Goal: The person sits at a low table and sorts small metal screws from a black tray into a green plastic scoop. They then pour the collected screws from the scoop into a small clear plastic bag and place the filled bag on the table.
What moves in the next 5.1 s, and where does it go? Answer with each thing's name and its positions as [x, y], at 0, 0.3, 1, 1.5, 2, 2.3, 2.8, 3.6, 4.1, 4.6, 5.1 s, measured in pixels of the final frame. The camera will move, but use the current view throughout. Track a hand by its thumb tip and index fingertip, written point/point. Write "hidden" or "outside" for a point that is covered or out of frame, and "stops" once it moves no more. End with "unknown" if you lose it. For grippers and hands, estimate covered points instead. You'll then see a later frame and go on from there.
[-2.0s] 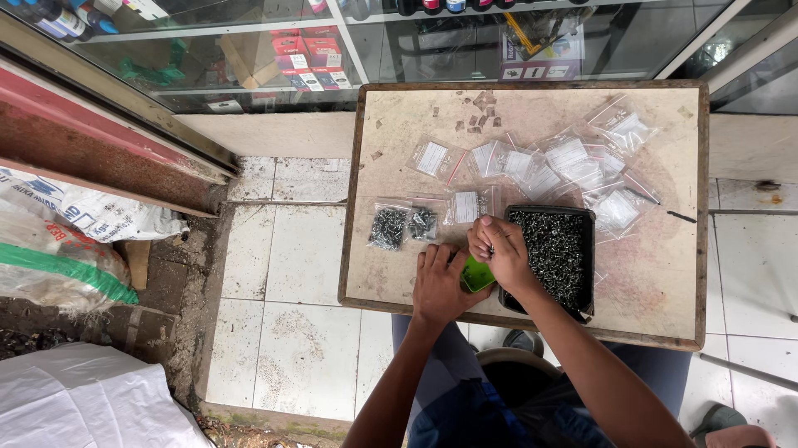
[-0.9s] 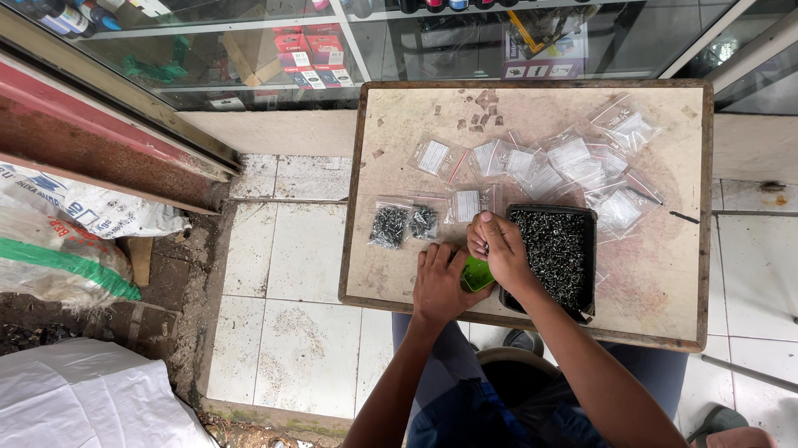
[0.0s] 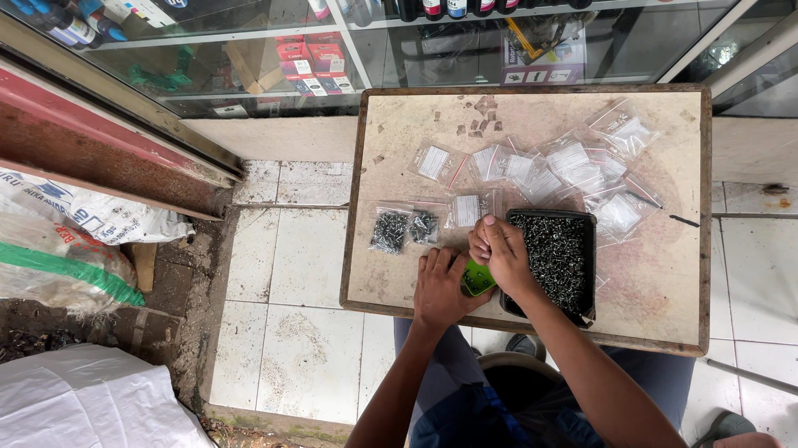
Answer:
right hand: [491, 216]/[487, 245] [489, 216]/[487, 247] [491, 217]/[488, 247] [491, 215]/[488, 246] [493, 214]/[492, 246] [492, 214]/[491, 245] [494, 214]/[493, 244] [477, 241]/[486, 259] [471, 251]/[487, 268] [474, 246]/[477, 265] [478, 254]/[472, 255]

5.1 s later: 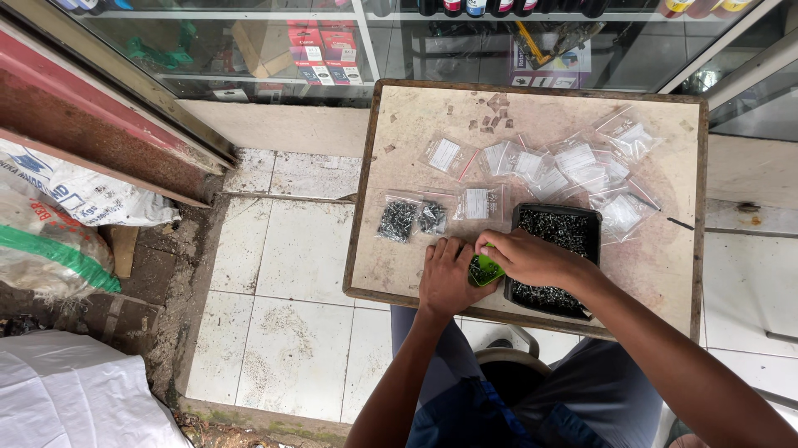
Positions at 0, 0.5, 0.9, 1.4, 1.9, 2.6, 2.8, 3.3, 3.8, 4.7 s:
right hand: [486, 248]/[480, 250] [489, 244]/[483, 248] [488, 247]/[479, 246] [482, 248]/[472, 245] [484, 246]/[476, 245] [484, 249]/[473, 241] [484, 248]/[472, 238] [485, 250]/[474, 233] [488, 247]/[481, 242] [483, 243]/[480, 241]

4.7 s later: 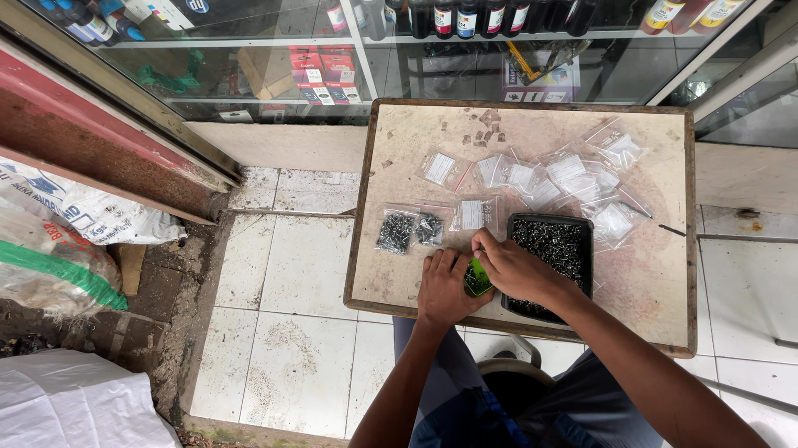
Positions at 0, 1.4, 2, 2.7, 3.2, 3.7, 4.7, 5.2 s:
right hand: [479, 253]/[476, 251] [480, 254]/[477, 250] [477, 260]/[478, 259] [538, 227]/[539, 238] [482, 244]/[484, 258] [476, 247]/[472, 262] [478, 256]/[467, 251] [475, 259]/[470, 257]

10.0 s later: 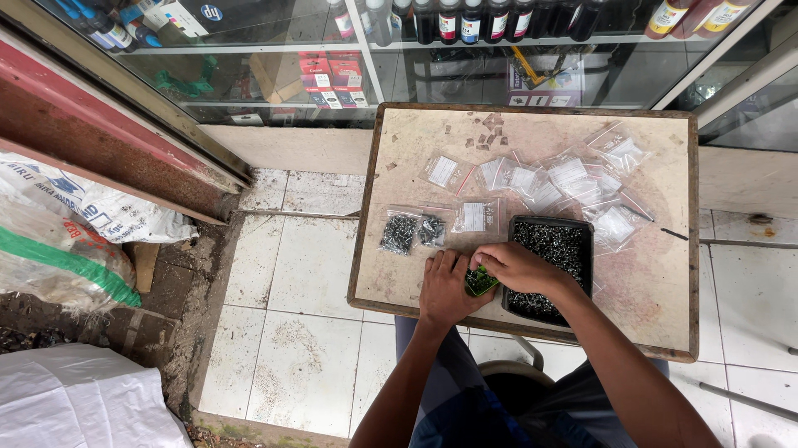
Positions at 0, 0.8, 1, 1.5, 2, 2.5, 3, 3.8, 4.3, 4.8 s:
right hand: [480, 252]/[464, 250] [477, 250]/[477, 264] [480, 246]/[479, 262] [479, 243]/[478, 258] [478, 248]/[482, 266] [480, 253]/[477, 258] [481, 252]/[476, 254] [476, 250]/[475, 252] stops

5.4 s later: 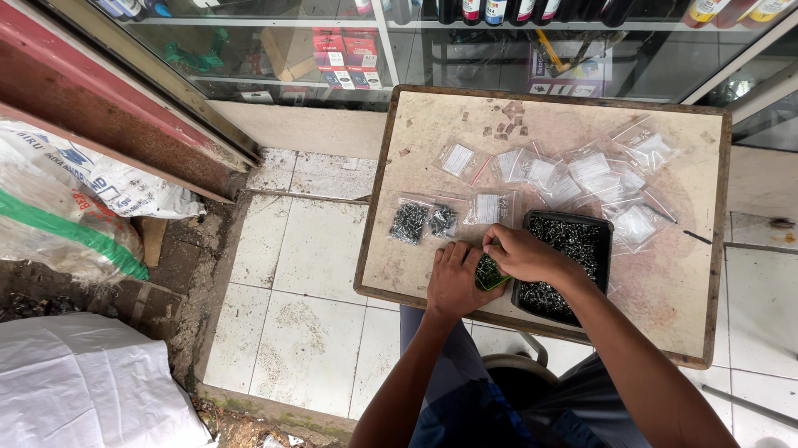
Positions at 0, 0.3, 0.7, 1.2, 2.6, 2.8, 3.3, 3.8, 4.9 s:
right hand: [489, 247]/[486, 247] [495, 248]/[481, 242] [498, 242]/[482, 237] [492, 241]/[487, 239] [490, 230]/[486, 235] [490, 234]/[486, 237] [494, 240]/[485, 241] [494, 241]/[485, 242] [488, 246]/[481, 252]

